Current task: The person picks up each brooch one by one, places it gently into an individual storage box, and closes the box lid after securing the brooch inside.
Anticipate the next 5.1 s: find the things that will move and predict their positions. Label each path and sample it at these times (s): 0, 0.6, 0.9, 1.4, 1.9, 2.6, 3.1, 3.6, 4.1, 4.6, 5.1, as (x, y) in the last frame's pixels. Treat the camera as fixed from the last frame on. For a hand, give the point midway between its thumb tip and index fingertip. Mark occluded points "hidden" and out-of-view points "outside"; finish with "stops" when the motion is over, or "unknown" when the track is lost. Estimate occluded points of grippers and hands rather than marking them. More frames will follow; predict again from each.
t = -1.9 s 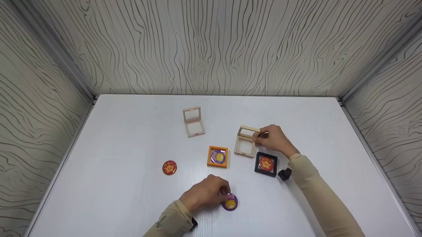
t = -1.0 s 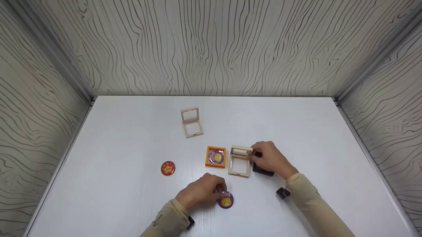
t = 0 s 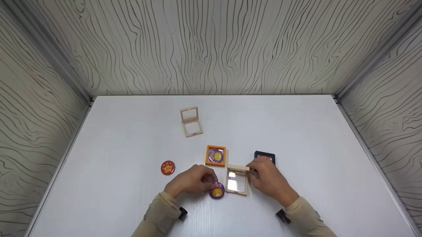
purple round brooch with yellow figure: (217, 190) (216, 188) (217, 187) (225, 185) (229, 188) (232, 192) stops
beige hinged display box: (237, 180) (235, 186) (234, 188) stops
left hand: (221, 192) (220, 189) (220, 188) (228, 186) (229, 189) (233, 193) (233, 194) (234, 194) (230, 196) (231, 199) (232, 199)
right hand: (252, 177) (249, 183) (247, 186) (247, 186) (247, 188) (247, 189) (247, 189) (246, 189) (246, 189) (243, 189) (244, 183)

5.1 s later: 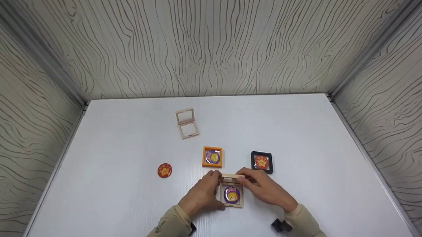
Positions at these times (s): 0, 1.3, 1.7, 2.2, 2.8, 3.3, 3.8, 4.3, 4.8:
purple round brooch with yellow figure: (231, 195) (232, 187) (233, 187) (233, 188) (232, 188) (232, 188) (232, 188) (235, 184) (235, 183)
beige hinged display box: (231, 192) (232, 187) (232, 187) (232, 187) (232, 187) (232, 187) (232, 187) (234, 183) (235, 183)
left hand: (230, 200) (230, 197) (231, 194) (231, 196) (231, 197) (230, 197) (229, 195) (205, 176) (181, 165)
right hand: (241, 184) (243, 201) (243, 203) (244, 204) (244, 206) (244, 206) (244, 205) (243, 195) (227, 164)

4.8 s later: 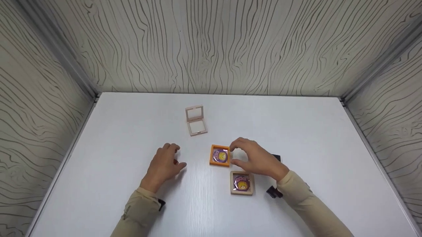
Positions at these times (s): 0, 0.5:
left hand: (188, 162) (187, 148)
right hand: (234, 163) (216, 145)

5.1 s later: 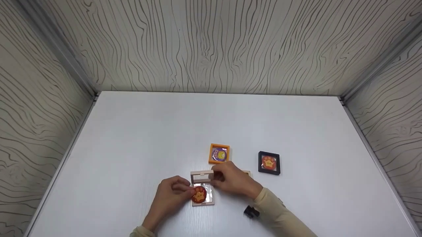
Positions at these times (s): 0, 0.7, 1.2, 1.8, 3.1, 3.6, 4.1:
left hand: (198, 195) (200, 193) (199, 193) (199, 194) (202, 203) stops

